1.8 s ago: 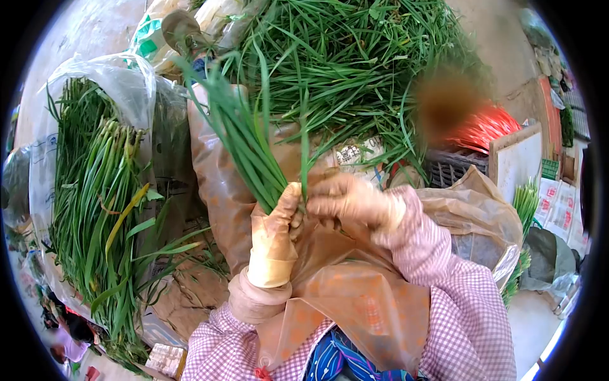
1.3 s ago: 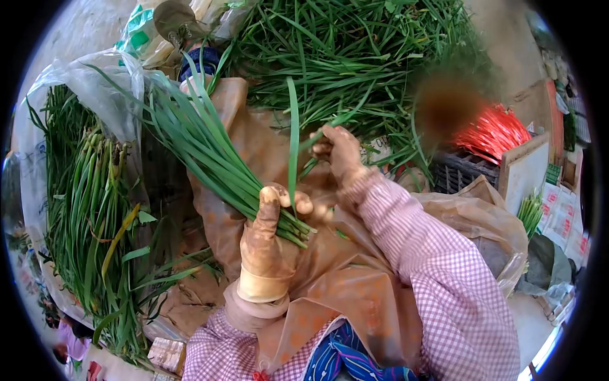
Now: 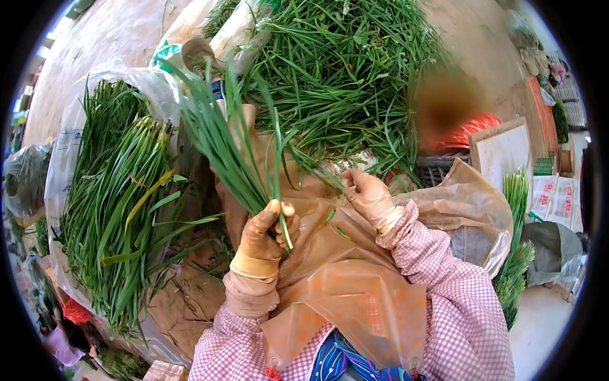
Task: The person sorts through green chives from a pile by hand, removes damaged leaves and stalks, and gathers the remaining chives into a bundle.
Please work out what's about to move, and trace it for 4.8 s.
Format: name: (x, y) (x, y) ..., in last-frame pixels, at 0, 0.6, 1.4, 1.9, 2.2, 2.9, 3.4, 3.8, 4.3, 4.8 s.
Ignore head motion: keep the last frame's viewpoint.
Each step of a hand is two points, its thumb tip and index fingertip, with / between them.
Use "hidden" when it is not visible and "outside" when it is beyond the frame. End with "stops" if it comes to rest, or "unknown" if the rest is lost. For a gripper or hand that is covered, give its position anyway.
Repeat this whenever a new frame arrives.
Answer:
small bundle of green chives: (233, 162) (231, 169) (247, 173) (257, 174) (246, 176) (243, 170) (226, 163) (228, 144) (233, 144) (234, 151)
left hand: (268, 202)/(288, 208) (265, 215)/(277, 230) (271, 216)/(283, 230) (280, 208)/(294, 194) (275, 196)/(285, 188) (284, 204)/(294, 197) (277, 193)/(280, 187) (270, 178)/(277, 174) (267, 177)/(279, 169) (277, 168)/(288, 159)
right hand: (346, 187)/(348, 175) (280, 118)/(277, 125) (294, 125)/(294, 132) (396, 95)/(393, 92) (320, 185)/(322, 178) (304, 203)/(301, 206) (296, 184)/(300, 187) (343, 88)/(344, 83) (355, 103)/(357, 104) (299, 162)/(301, 181)

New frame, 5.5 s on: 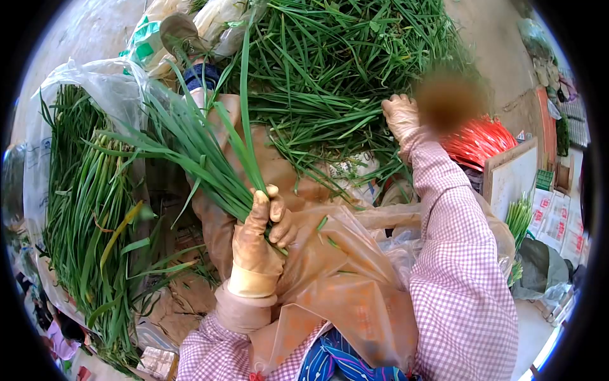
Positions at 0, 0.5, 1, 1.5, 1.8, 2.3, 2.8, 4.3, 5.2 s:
small bundle of green chives: (214, 170) (208, 177) (200, 165) (180, 187) (199, 212) (195, 214) (241, 219) (282, 194) (292, 213)
handful of loose green chives: hidden (312, 109) (358, 49) (319, 132) (254, 195) (286, 240) (367, 185) hidden hidden
left hand: (255, 195)/(272, 190) (253, 206)/(271, 199) (251, 204)/(271, 197) (242, 217)/(257, 192) (267, 232)/(266, 228) (234, 213)/(256, 205) (292, 242)/(307, 228) (326, 321)/(331, 283) (306, 300)/(307, 287)
right hand: (388, 110)/(386, 106) (340, 107)/(341, 97) (359, 85)/(358, 80) (327, 198)/(321, 181) (305, 263)/(300, 248) (355, 297)/(326, 273) (352, 255)/(348, 242) (328, 298)/(312, 285) (449, 242)/(427, 237)

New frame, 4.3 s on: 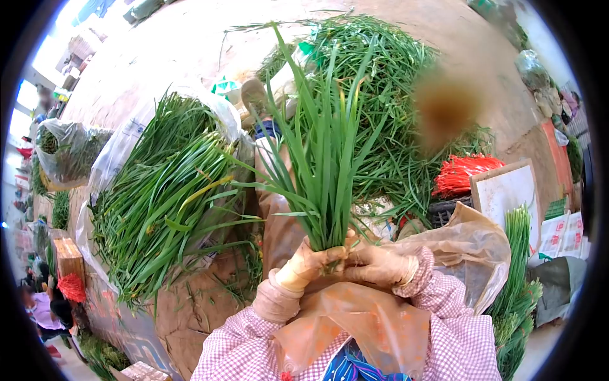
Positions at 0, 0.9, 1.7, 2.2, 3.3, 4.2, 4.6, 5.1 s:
small bundle of green chives: (324, 176) (327, 195) (323, 199) (319, 205) (324, 218) (345, 225) stops
left hand: (346, 250)/(350, 231) (332, 266)/(333, 256) (322, 271)/(328, 258) (318, 273)/(324, 265) (316, 285)/(321, 270) (324, 288)/(329, 279) (324, 281)/(324, 280) (321, 278)/(322, 269)
right hand: (349, 276)/(337, 262) (396, 158)/(390, 167) (440, 157)/(435, 150) (394, 187)/(395, 196) (382, 192)/(377, 179) (424, 146)/(418, 151) (467, 142)/(460, 142) (384, 206)/(382, 207)

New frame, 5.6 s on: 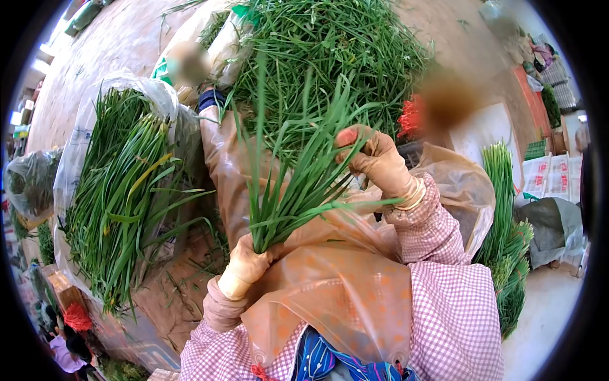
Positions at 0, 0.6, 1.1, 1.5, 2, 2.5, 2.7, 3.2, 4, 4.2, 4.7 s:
small bundle of green chives: (297, 186) (296, 189) (294, 190) (296, 186) (288, 156) (454, 178) (532, 176) (503, 181) stops
single chive leaf: hidden hidden hidden hidden hidden (533, 153) (533, 153) (533, 153) (519, 135) (517, 133) hidden
left hand: (281, 245)/(280, 237) (281, 246)/(282, 235) (279, 247)/(279, 237) (278, 247)/(280, 243) (280, 240)/(287, 231) (386, 242)/(378, 237) (419, 195)/(404, 206) (410, 176)/(408, 180) (337, 185)/(339, 184) (338, 185)/(341, 185) (354, 187)/(354, 187)
right hand: (342, 151)/(339, 141) (335, 161)/(336, 159) (325, 154)/(328, 158) (375, 116)/(374, 115) (328, 241)/(304, 227) (444, 191)/(443, 167) (524, 187)/(533, 173) (497, 176)/(513, 173) (506, 147)/(504, 137) (504, 148)/(503, 143) (525, 116)/(524, 112)

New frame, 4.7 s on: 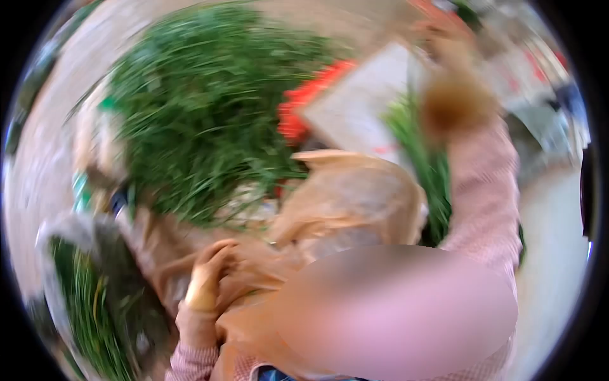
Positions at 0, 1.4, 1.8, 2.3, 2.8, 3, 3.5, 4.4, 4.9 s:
large bunch of green chives: (93, 310) (94, 313) (95, 305) (92, 294) (70, 310) (71, 315) (89, 340) (96, 261) (168, 229)
single chive leaf: hidden (116, 226) (124, 205) (124, 205) (124, 205) (124, 205) hidden hidden hidden
left hand: (229, 249)/(235, 244) (89, 290)/(70, 272) (97, 288)/(74, 269) (94, 287)/(75, 270) (70, 313)/(53, 288) (76, 315)/(52, 291) (98, 312)/(71, 297) (119, 338)/(86, 335) (88, 345)/(75, 331)
right hand: (418, 45)/(417, 41) (103, 247)/(104, 249) (99, 264)/(104, 259) (97, 273)/(98, 263) (75, 295)/(68, 260) (62, 299)/(61, 264) (74, 310)/(63, 283) (57, 167)/(54, 170) (184, 141)/(171, 146)

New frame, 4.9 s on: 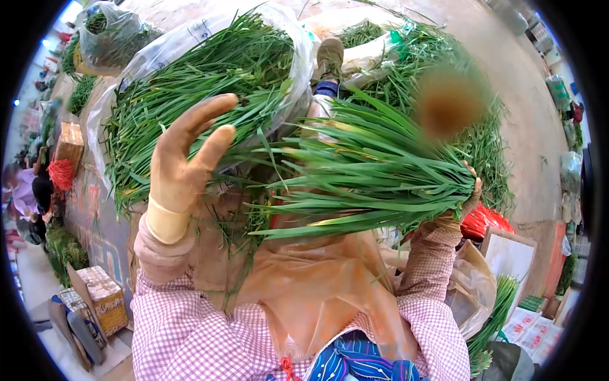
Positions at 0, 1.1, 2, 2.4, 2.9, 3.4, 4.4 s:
large bunch of green chives: (381, 176) (386, 193) (434, 103) (404, 171) (345, 179) (333, 204) (311, 215)
left hand: (230, 133)/(227, 96) (350, 244)/(360, 232) (410, 108)/(411, 102) (374, 180)/(394, 151) (292, 217)/(312, 181) (273, 236)/(283, 205) (269, 244)/(278, 217)
right hand: (479, 181)/(472, 170) (452, 174)/(448, 170) (425, 182)/(386, 157) (417, 175)/(402, 158) (376, 152)/(377, 146) (417, 175)/(431, 152) (342, 220)/(340, 189)

